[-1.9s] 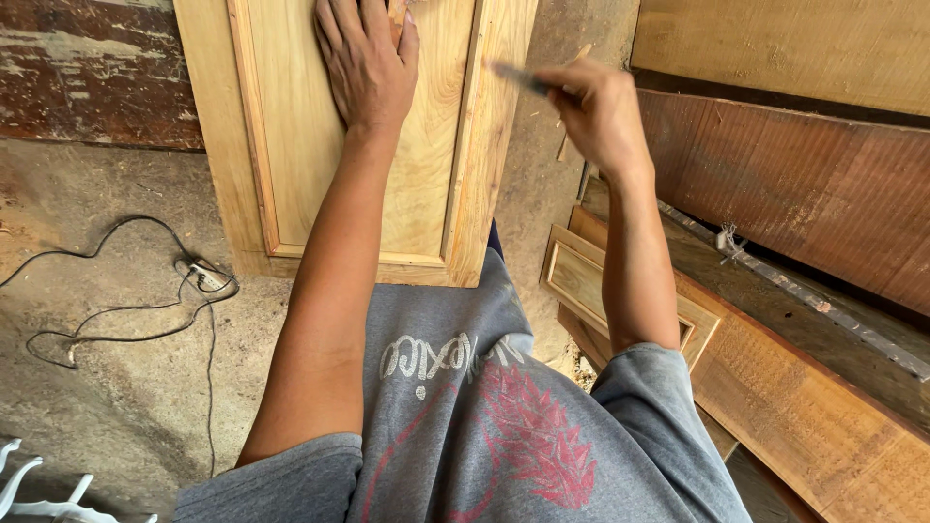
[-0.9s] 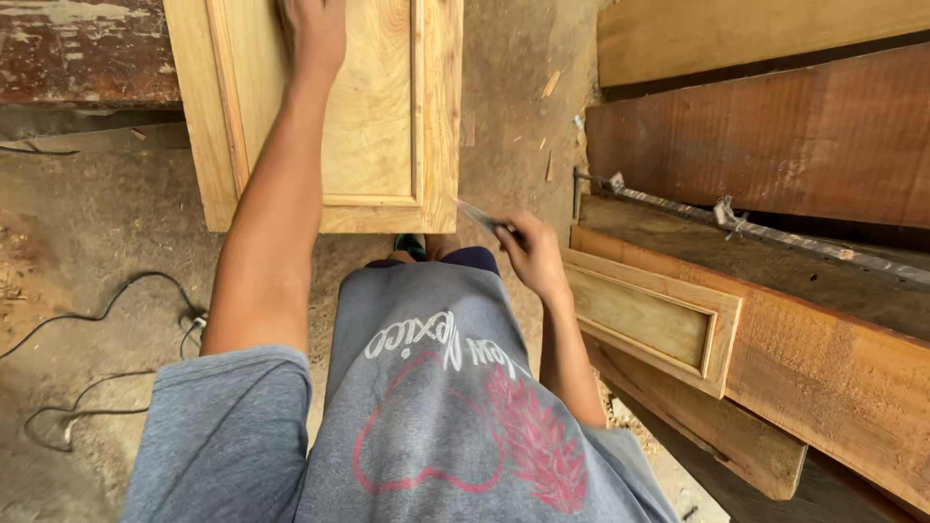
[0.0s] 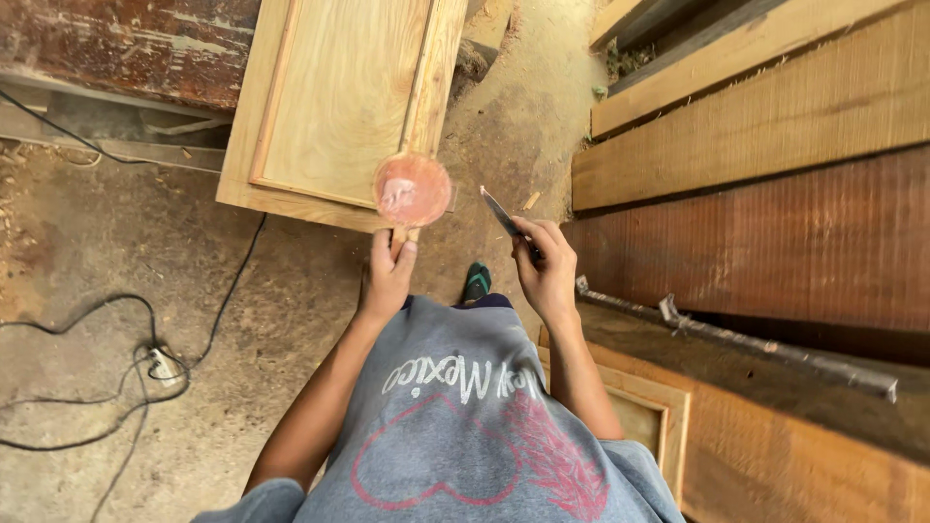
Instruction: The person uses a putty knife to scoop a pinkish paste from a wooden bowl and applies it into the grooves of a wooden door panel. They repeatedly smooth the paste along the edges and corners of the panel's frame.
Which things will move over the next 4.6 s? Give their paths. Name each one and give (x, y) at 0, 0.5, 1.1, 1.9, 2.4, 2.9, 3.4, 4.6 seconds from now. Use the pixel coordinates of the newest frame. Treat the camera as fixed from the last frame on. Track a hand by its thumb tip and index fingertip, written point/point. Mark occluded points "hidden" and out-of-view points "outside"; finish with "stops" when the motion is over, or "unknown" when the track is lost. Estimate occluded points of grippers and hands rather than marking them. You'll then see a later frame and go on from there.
putty knife: (510, 227) (553, 141) (531, 10) outside outside outside outside outside
round wooden paddle bowl with pink paste: (411, 190) (507, 122) outside outside stops
left hand: (411, 244)/(402, 229) (502, 180)/(486, 171) (405, 52)/(393, 56) outside stops
right hand: (519, 240)/(517, 221) (564, 161)/(554, 133) (538, 27)/(537, 14) outside outside outside outside outside

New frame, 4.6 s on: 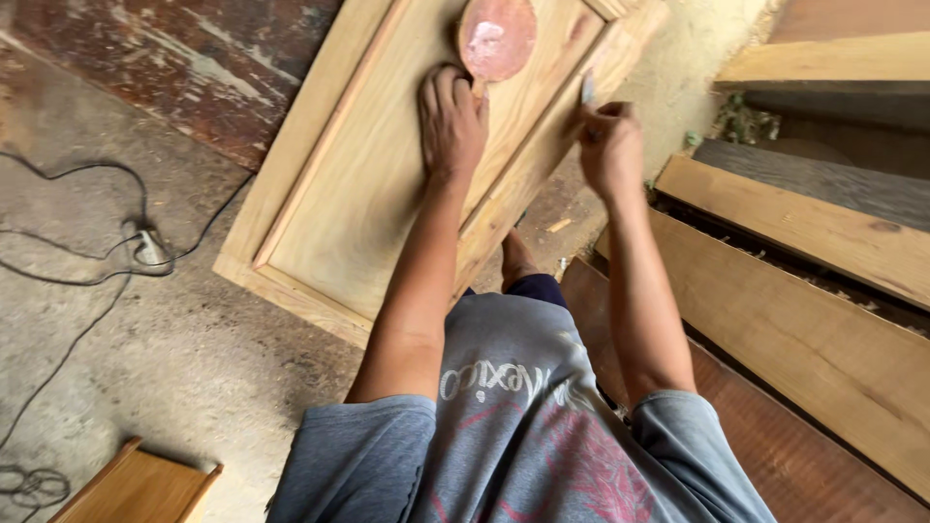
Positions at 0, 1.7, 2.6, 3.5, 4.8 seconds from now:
putty knife: (589, 99) hidden (603, 108) (576, 124) (620, 56)
left hand: (488, 94)/(470, 89) (520, 68)/(508, 65) (488, 91)/(468, 86) stops
right hand: (591, 125)/(585, 110) (624, 188)/(623, 167) (606, 127)/(604, 111) (581, 130)/(574, 133) (611, 72)/(620, 54)

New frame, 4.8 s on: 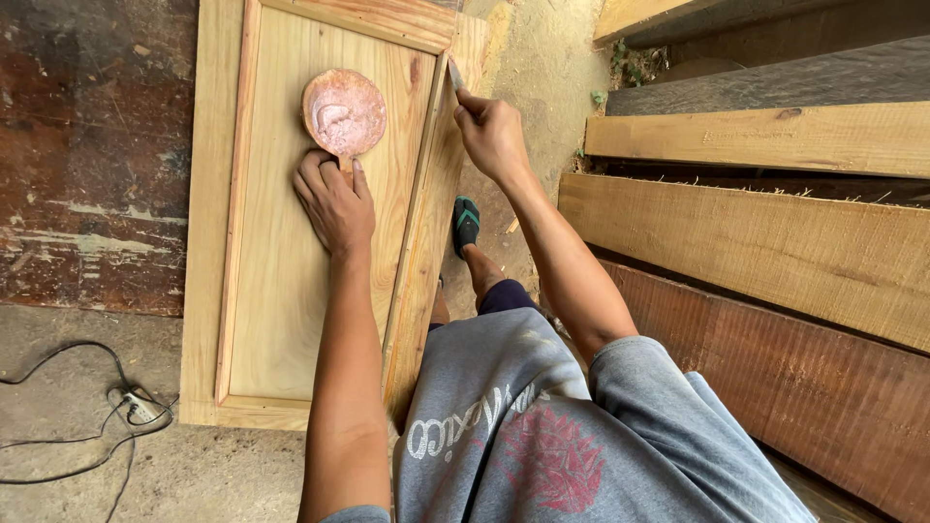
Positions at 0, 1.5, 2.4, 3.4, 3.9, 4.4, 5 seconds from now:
putty knife: (459, 86) (473, 130) (473, 161) (459, 137) (460, 144) (472, 146) (457, 162)
right hand: (458, 103)/(459, 84) (500, 112)/(483, 109) (498, 152)/(480, 141) (481, 157)/(471, 139) (487, 166)/(468, 142) (486, 175)/(478, 145) (473, 176)/(468, 166)

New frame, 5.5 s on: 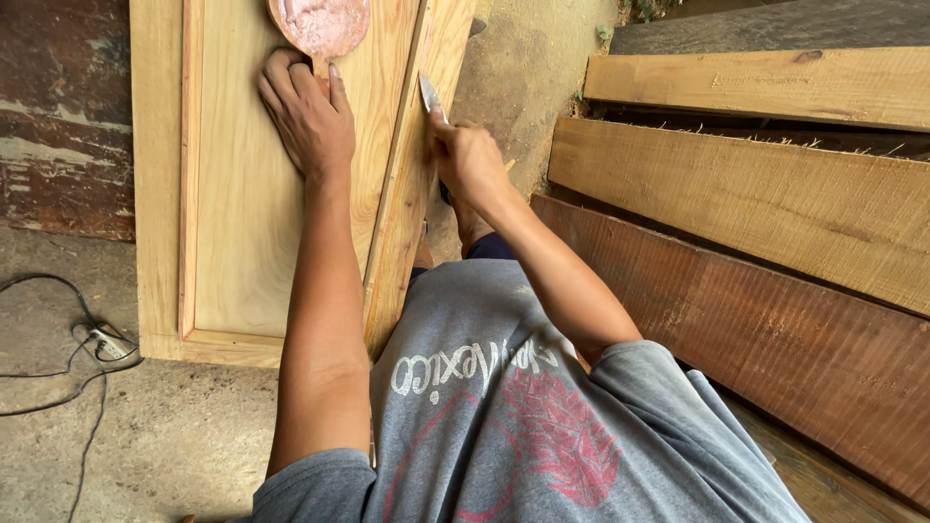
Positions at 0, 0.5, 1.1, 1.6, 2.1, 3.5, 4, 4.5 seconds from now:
putty knife: (432, 103) (440, 74) (429, 97) hidden hidden (450, 119) (439, 98) (449, 103)
round wooden paddle bowl with pink paste: (320, 16) (325, 32) (320, 21) (320, 29) (325, 38) hidden hidden hidden
right hand: (449, 121)/(442, 118) (450, 100)/(442, 90) (442, 110)/(436, 97) (462, 7)/(470, 22) (475, 124)/(458, 100) (472, 133)/(461, 111) (462, 132)/(453, 98) (460, 129)/(450, 104)

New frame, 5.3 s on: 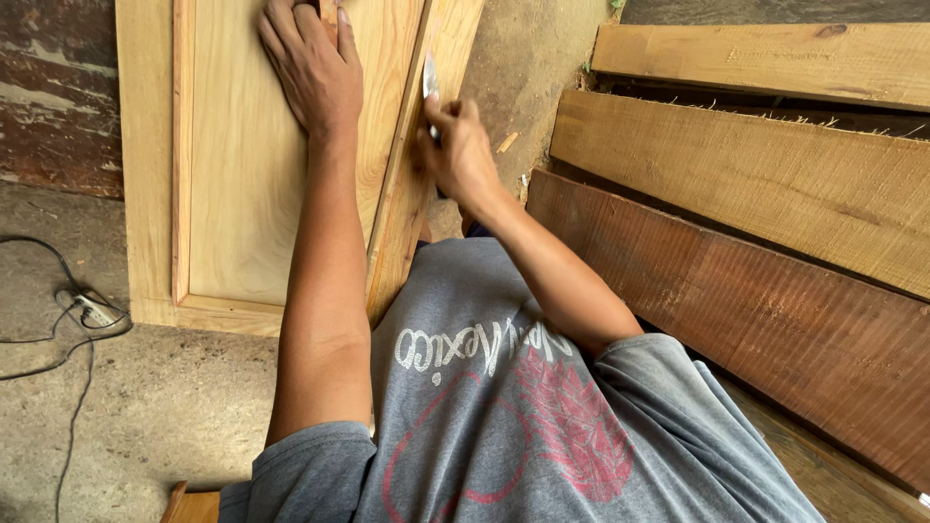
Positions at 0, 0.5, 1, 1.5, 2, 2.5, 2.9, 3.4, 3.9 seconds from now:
putty knife: (432, 93) (438, 83) (445, 53) (475, 31) (443, 84) (470, 59) (488, 41) (470, 28) hidden
round wooden paddle bowl with pink paste: (327, 6) outside (325, 5) (327, 9) (324, 14) (331, 17) (335, 19) (342, 22) (350, 14)
left hand: (338, 13)/(313, 19) (337, 8)/(315, 18) (337, 15)/(315, 20) (337, 19)/(313, 21) (335, 13)/outside (339, 22)/(289, 0) (341, 29)/(291, 5) (352, 24)/(316, 4) (353, 21)/(319, 4)
right hand: (440, 121)/(439, 95) (440, 103)/(439, 75) (449, 88)/(448, 67) (472, 55)/(469, 29) (483, 95)/(461, 80) (515, 15)/(514, 27) (517, 65)/(490, 40) (492, 43)/(481, 21) outside

